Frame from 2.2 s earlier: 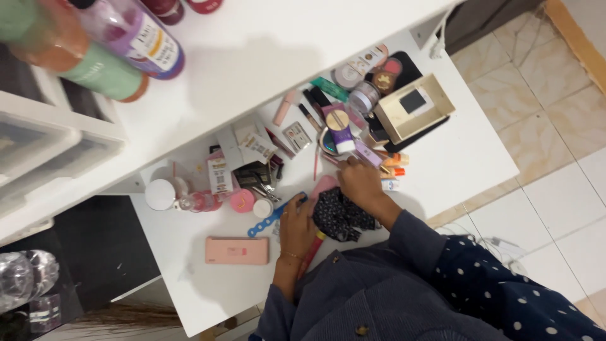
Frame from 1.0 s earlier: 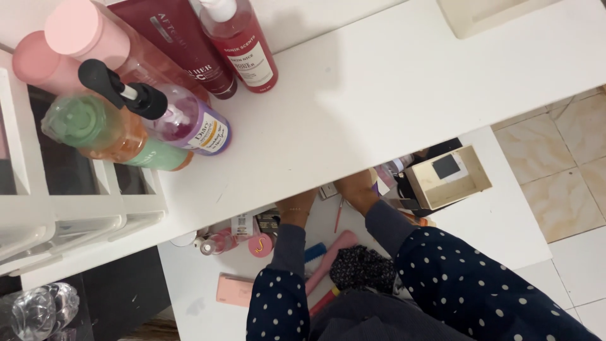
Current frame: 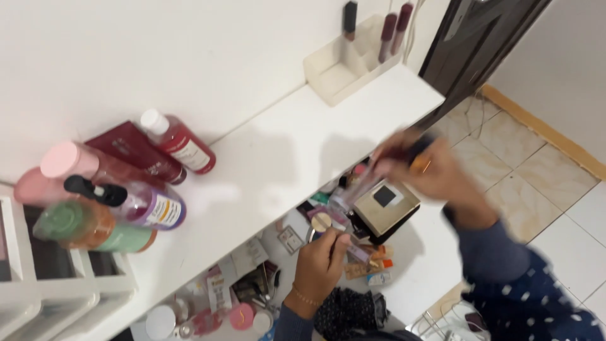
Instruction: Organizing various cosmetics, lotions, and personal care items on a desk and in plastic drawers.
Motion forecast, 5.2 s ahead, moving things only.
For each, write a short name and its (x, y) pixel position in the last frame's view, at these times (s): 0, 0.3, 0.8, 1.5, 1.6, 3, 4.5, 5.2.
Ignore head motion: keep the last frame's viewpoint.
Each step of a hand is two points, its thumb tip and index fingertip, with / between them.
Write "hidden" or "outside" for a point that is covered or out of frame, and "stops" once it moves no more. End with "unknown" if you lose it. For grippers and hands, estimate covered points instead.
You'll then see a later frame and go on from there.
orange-capped lip gloss: (417, 163) outside outside outside outside hidden (355, 31) (365, 20)
black-capped beige concealer: (417, 150) (402, 106) (382, 47) outside outside (362, 37) stops
maroon-capped lip gloss: (365, 183) outside (359, 7) (355, 18) (355, 11) stops
left hand: (347, 239)/(345, 245) (346, 243)/(347, 250) (338, 239)/(341, 246) (339, 241)/(339, 249) (339, 241)/(339, 249) (335, 247)/(338, 253) (381, 183)/(379, 178) (378, 34)/(358, 0)
right hand: (381, 172)/(376, 159) outside outside (361, 14)/(369, 11) (364, 4)/(366, 5) (349, 1)/outside (363, 13)/(355, 15) (372, 19)/(368, 6)

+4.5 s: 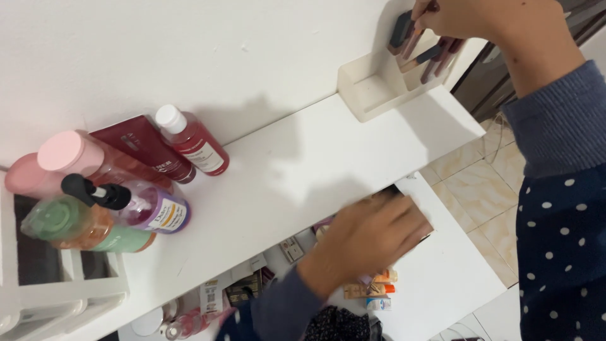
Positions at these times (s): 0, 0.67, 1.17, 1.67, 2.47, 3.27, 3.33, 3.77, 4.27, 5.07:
orange-capped lip gloss: (412, 43) (450, 25) outside (438, 20) (431, 48) (426, 42) stops
black-capped beige concealer: (421, 59) (421, 59) (421, 59) (431, 60) (419, 37) (420, 35) (425, 32) (426, 33) hidden hidden
maroon-capped mauve lip gloss: (435, 61) (435, 61) (435, 61) (435, 61) (435, 61) (435, 61) (460, 55) (447, 51) hidden hidden
purple tube with white cap: (335, 247) (335, 247) (335, 247) (335, 247) (335, 247) (335, 247) (335, 247) (335, 247) (335, 247) (296, 234)
left hand: (414, 223)/(412, 218) (436, 49)/(422, 6) (414, 49)/(408, 11) (421, 73)/(426, 44) (420, 44)/(412, 22) (397, 36)/(412, 11) (396, 25)/(412, 7) (400, 31)/(418, 11) (285, 182)/(302, 173) (257, 318)/(261, 299)
right hand: (425, 23)/(413, 22) (437, 32)/(435, 16) (446, 6)/outside unknown

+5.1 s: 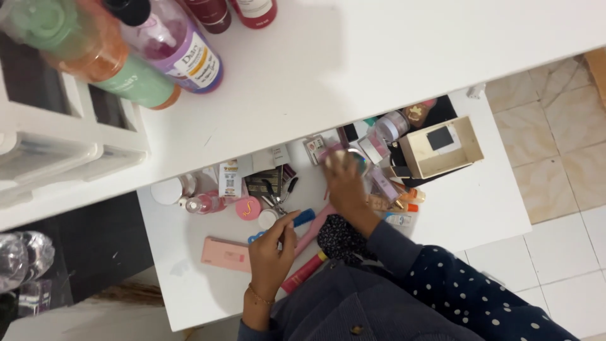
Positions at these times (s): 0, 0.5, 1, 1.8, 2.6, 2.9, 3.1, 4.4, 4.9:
thick black cosmetic tube: hidden hidden hidden (377, 163) (419, 170) (440, 164) (475, 161) outside outside
square black-capped lipstick: hidden hidden (348, 155) (389, 135) (501, 164) (556, 158) (552, 150) outside outside
pale pink lip gloss: hidden hidden hidden hidden (374, 207) (383, 197) (435, 188) (401, 116) (398, 116)
purple tube with white cap: (333, 157) (318, 196) stops
left hand: (290, 228)/(297, 213) (281, 227)/(289, 210) (300, 185)/(301, 172) (315, 161)/(309, 141) (400, 200)/(379, 202) (411, 193)/(390, 191) (450, 178)/(438, 178) (431, 114)/(403, 113) (429, 112)/(398, 113)
right hand: (336, 177)/(323, 157) (330, 139)/(334, 124) (348, 141)/(343, 141) (391, 146)/(367, 138) (456, 167)/(446, 133) (480, 172)/(477, 146) (491, 185)/(495, 152) outside outside

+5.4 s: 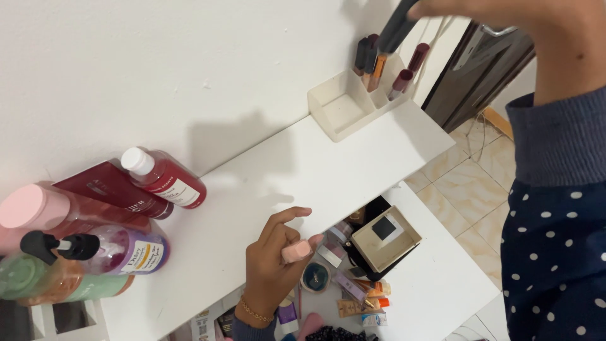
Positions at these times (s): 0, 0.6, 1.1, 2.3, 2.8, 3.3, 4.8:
thick black cosmetic tube: (366, 55) (339, 82) (334, 76) stops
square black-capped lipstick: (367, 33) (330, 69) hidden (377, 29) (366, 28) (366, 28) hidden
pale pink lip gloss: (296, 252) (290, 256) (281, 248) (278, 242) (296, 213) (393, 59) hidden
left hand: (320, 240)/(295, 251) (314, 246)/(292, 256) (310, 241)/(289, 246) (292, 244)/(287, 238) (297, 226)/(291, 203) (382, 91)/(371, 54) (399, 27)/(396, 27)

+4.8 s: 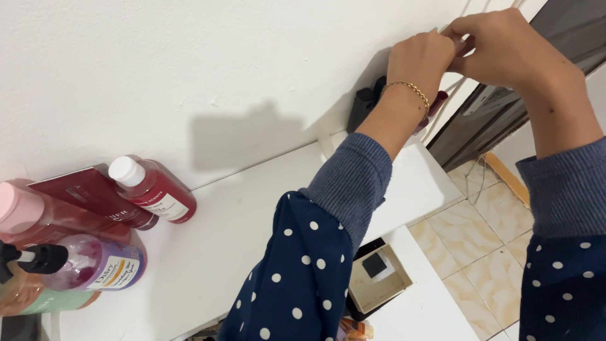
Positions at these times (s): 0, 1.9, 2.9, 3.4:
lilac box and small tubes bunch: (330, 326) (330, 326) (326, 304) outside
left hand: (436, 62)/(433, 61) (349, 195)/(342, 199) outside outside/(276, 331)

